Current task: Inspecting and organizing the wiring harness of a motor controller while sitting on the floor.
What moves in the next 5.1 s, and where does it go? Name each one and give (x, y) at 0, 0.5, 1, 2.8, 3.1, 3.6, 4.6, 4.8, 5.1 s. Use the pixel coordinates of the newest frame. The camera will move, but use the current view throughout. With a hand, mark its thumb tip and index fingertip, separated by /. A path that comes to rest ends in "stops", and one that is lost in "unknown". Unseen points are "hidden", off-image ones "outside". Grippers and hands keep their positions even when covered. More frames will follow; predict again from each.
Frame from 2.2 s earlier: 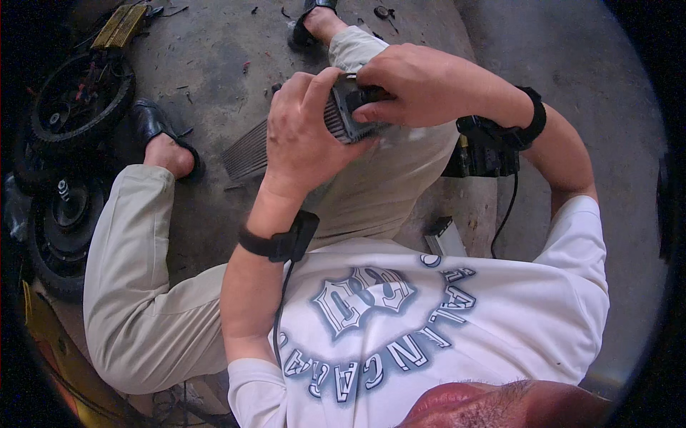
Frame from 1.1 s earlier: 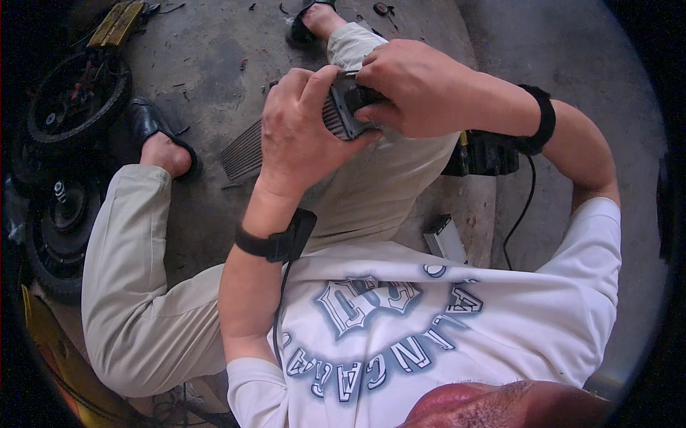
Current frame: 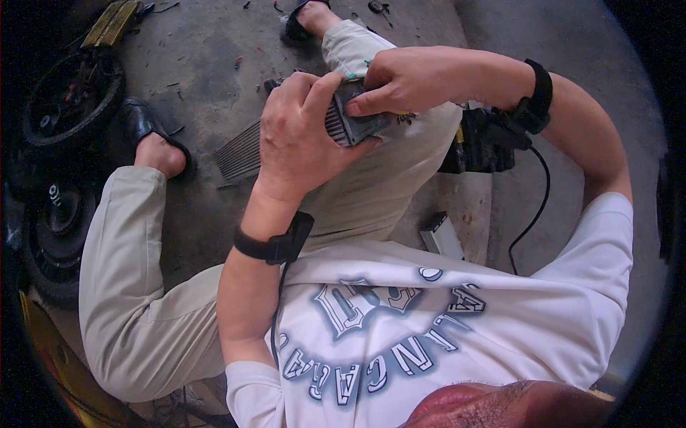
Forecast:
finned metal motor controller with colored wiring harness: (332, 122) (335, 125) (328, 125) (296, 92) (262, 94) (229, 100) (237, 109) stops
left hand: (368, 137)/(344, 77) (364, 138)/(346, 83) (358, 135)/(337, 80) (327, 108)/(283, 51) (269, 91)/(207, 58) (217, 96)/(164, 77) (212, 104)/(153, 79) (203, 101)/(162, 86) (204, 100)/(177, 76)
right hand: (344, 113)/(379, 109) (349, 118)/(381, 116) (343, 117)/(370, 98) (297, 62)/(322, 48) (359, 10)/outside (270, 93)/(271, 75) (251, 82)/(277, 42) (251, 74)/(291, 37) (248, 79)/(279, 47)

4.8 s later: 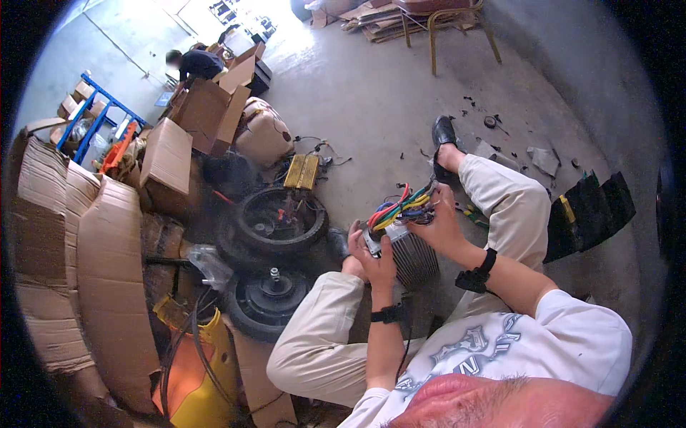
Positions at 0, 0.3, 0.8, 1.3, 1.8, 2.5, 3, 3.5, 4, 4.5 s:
finned metal motor controller with colored wiring harness: (404, 242) (406, 242) (406, 246) (409, 253) (410, 255) (418, 261) (416, 269) (408, 272) (408, 272) (406, 261)
left hand: (384, 237)/(359, 229) (385, 236)/(367, 223) (391, 246)/(380, 226) (390, 259)/(387, 235) (391, 265)/(393, 241) (392, 278)/(401, 250) (386, 291)/(396, 262) (384, 298)/(392, 270) (385, 286)/(388, 270) (391, 279)/(383, 253)
right hand: (408, 220)/(423, 194) (407, 222)/(420, 200) (410, 230)/(418, 193) (415, 238)/(416, 209) (428, 246)/(415, 227) (434, 256)/(420, 240) (432, 262)/(413, 251) (432, 270)/(415, 257) (428, 268)/(414, 255) (421, 264)/(418, 249)

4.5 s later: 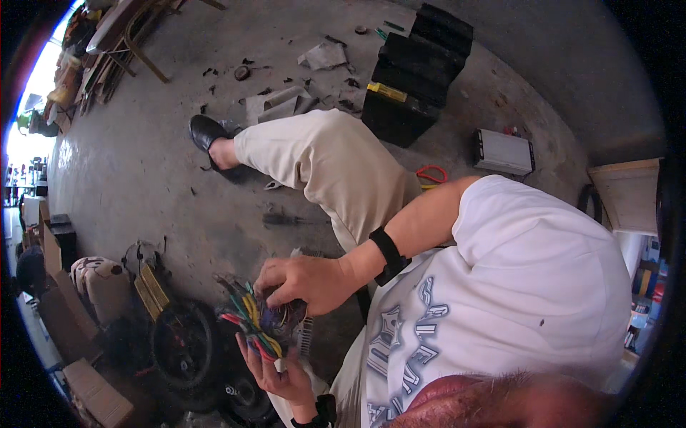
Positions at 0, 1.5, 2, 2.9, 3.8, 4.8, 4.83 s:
finned metal motor controller with colored wiring harness: (282, 324) (291, 316) (291, 317) (285, 309) stops
left hand: (291, 346)/(260, 335) (286, 331)/(265, 335) (282, 327)/(262, 339) stops
right hand: (295, 315)/(278, 310) (298, 293)/(267, 300) (296, 299)/(266, 294) (297, 282)/(259, 287) (296, 286)/(257, 295) (290, 290)/(259, 290) (289, 290)/(259, 288)

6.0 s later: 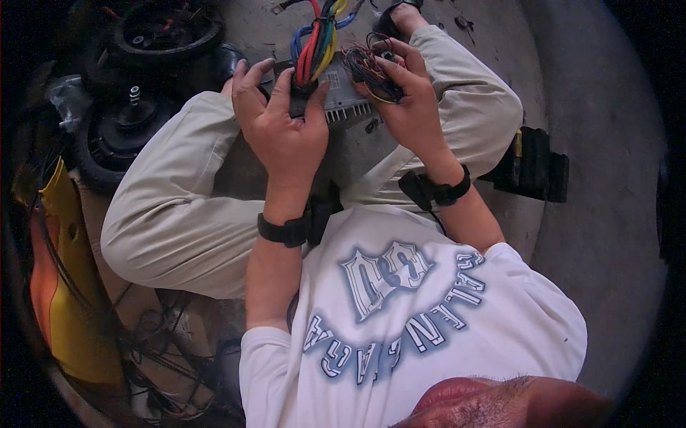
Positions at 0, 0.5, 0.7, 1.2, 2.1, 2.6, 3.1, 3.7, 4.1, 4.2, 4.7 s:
finned metal motor controller with colored wiring harness: (336, 92) (335, 99) (337, 101) (348, 100) (363, 113) (361, 106) (351, 103) (344, 91) (323, 98) stops
left hand: (320, 89)/(294, 71) (318, 93)/(297, 66) (314, 98)/(299, 68) (328, 102)/(305, 73) (340, 79)/(373, 14) (385, 82)/(391, 22) (376, 75)/(398, 40) (332, 58)/(320, 12) (259, 70)/(239, 19) (249, 72)/(228, 22) (216, 75)/(208, 24)
right hand: (361, 86)/(366, 58) (369, 94)/(375, 61) (370, 97)/(376, 63) (396, 114)/(396, 71) (422, 102)/(441, 106) (364, 124)/(383, 110) (361, 113)/(385, 93) (359, 100)/(369, 76) (331, 100)/(333, 78) (332, 99)/(333, 77) (334, 96)/(338, 73)

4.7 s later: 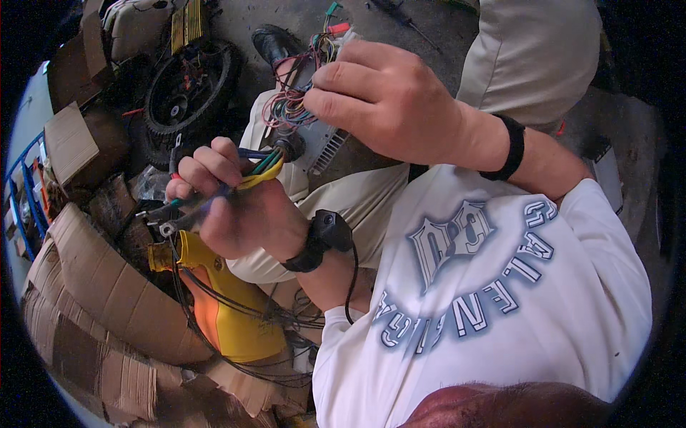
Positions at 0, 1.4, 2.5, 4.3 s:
finned metal motor controller with colored wiring harness: (315, 137) (344, 69) (348, 66) (358, 63)
left hand: (221, 206)/(182, 190) (245, 163)/(193, 131) (229, 171)/(187, 142) (200, 172)/(171, 147)
right hand: (336, 113)/(317, 99) (314, 136)/(293, 116) (305, 138)/(298, 124) (295, 141)/(286, 118)

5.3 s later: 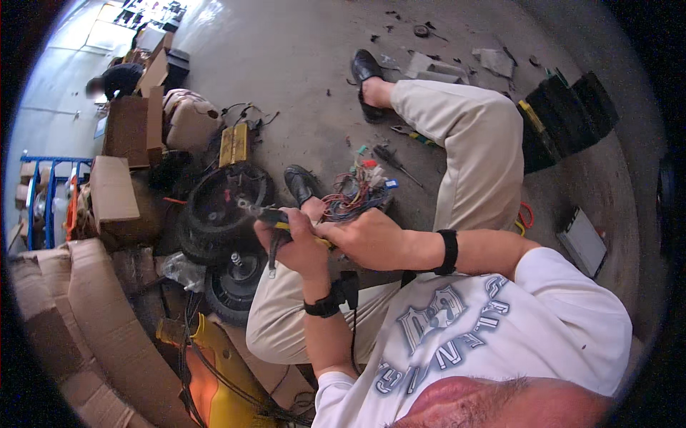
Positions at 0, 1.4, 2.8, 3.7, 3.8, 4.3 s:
finned metal motor controller with colored wiring harness: (354, 209) (355, 208) (354, 227) (350, 229) (348, 229) (347, 207)
left hand: (292, 208)/(284, 218) (344, 204)/(307, 181) (351, 241)/(328, 225) (343, 241)/(319, 229) (343, 241)/(319, 231) (364, 242)/(336, 241)
right hand: (339, 244)/(326, 231) (352, 235)/(347, 226) (363, 238)/(345, 219) (340, 211)/(330, 174) (337, 210)/(327, 182) (326, 161)/(328, 148)

